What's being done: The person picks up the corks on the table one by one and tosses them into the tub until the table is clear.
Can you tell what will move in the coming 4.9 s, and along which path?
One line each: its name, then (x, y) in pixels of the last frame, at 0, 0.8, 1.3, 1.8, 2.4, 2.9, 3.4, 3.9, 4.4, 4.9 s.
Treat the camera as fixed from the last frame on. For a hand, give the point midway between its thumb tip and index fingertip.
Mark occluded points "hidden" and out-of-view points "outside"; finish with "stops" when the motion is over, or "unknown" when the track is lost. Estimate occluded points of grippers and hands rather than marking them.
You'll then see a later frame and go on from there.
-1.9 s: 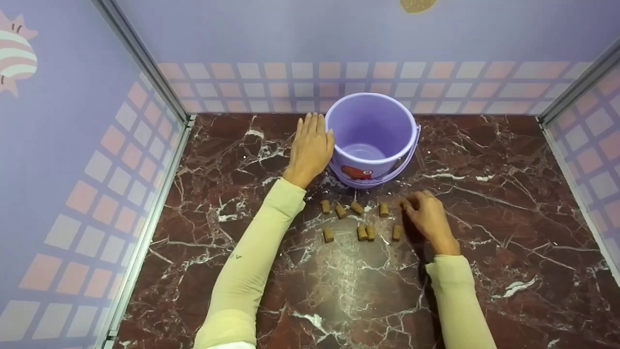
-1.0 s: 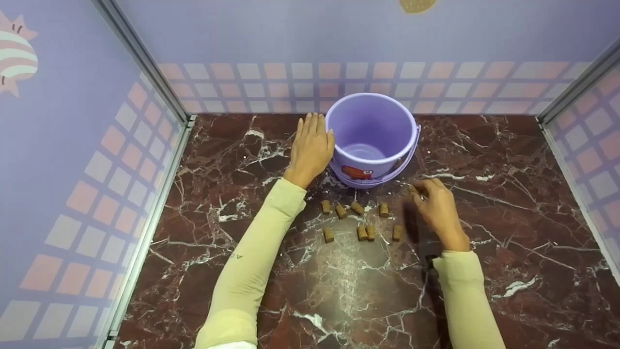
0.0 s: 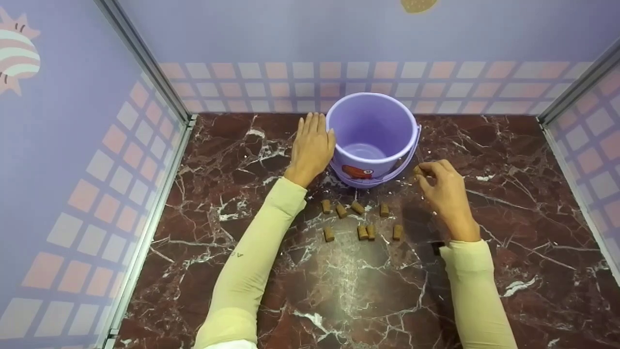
brown cork: (418, 172) (418, 156) (412, 150) (407, 145) (398, 140) (391, 139) (388, 139) (388, 138) hidden hidden
right hand: (416, 169) (416, 156) (410, 147) (405, 143) (394, 138) (386, 137) stops

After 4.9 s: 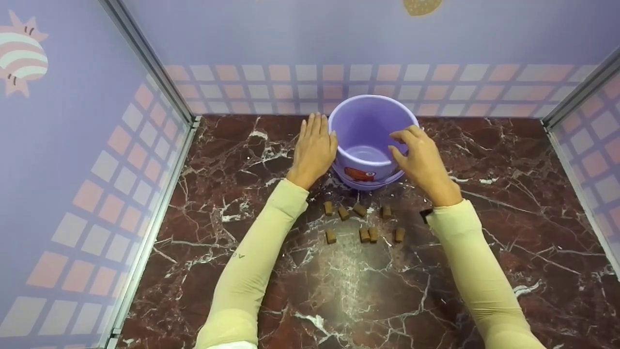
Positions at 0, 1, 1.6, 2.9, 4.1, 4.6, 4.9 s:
right hand: (387, 139) (394, 143) (398, 151) (398, 174) (394, 196) (395, 203) (395, 207)

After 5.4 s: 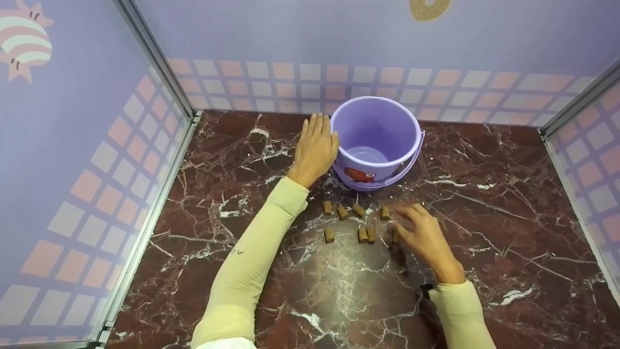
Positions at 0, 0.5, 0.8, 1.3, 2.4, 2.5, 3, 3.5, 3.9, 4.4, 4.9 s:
brown cork: (396, 237) (396, 237) (396, 237) (396, 237) (397, 235) (397, 235) (398, 233) (402, 220) (400, 208) (398, 196) (398, 191)
right hand: (392, 214) (391, 218) (388, 222) (385, 227) (391, 231) (391, 231) (393, 229) (396, 218) (395, 205) (392, 193) (393, 188)

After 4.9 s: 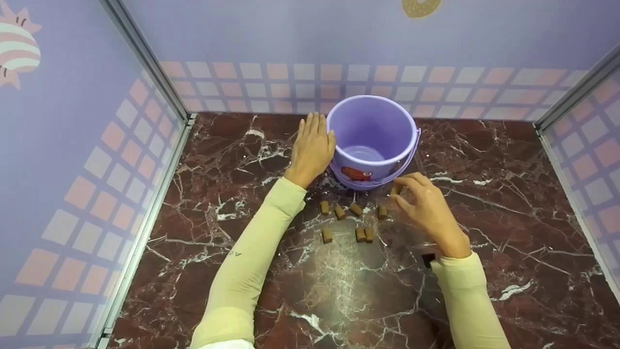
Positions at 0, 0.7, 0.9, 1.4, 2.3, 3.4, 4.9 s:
brown cork: (395, 189) (399, 175) (399, 169) (402, 159) (395, 149) hidden (358, 146)
right hand: (390, 187) (394, 172) (394, 166) (397, 155) (391, 145) unknown

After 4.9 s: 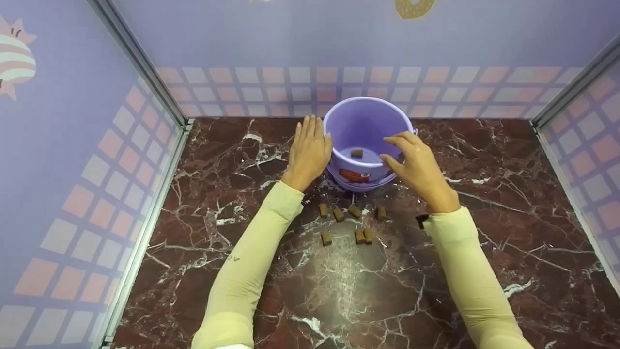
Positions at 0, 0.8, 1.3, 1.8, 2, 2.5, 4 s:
right hand: (380, 145) (387, 152) (393, 161) (394, 166) (394, 168) (393, 174) (387, 188)

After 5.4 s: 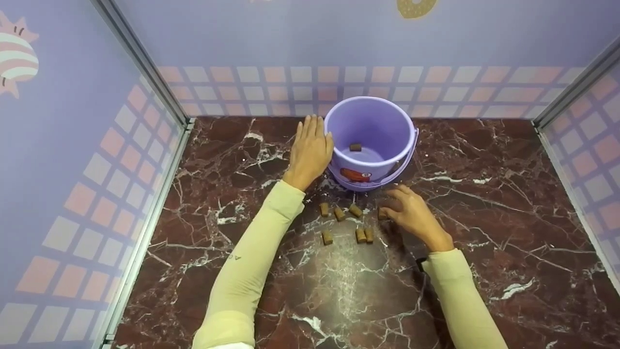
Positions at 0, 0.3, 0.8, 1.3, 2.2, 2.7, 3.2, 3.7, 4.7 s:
brown cork: (382, 212) (382, 212) (382, 212) (382, 212) (381, 210) (382, 210) (383, 209) (385, 204) (389, 188)
right hand: (378, 199) (377, 200) (375, 202) (377, 204) (376, 206) (375, 206) (377, 204) (381, 199) (386, 184)

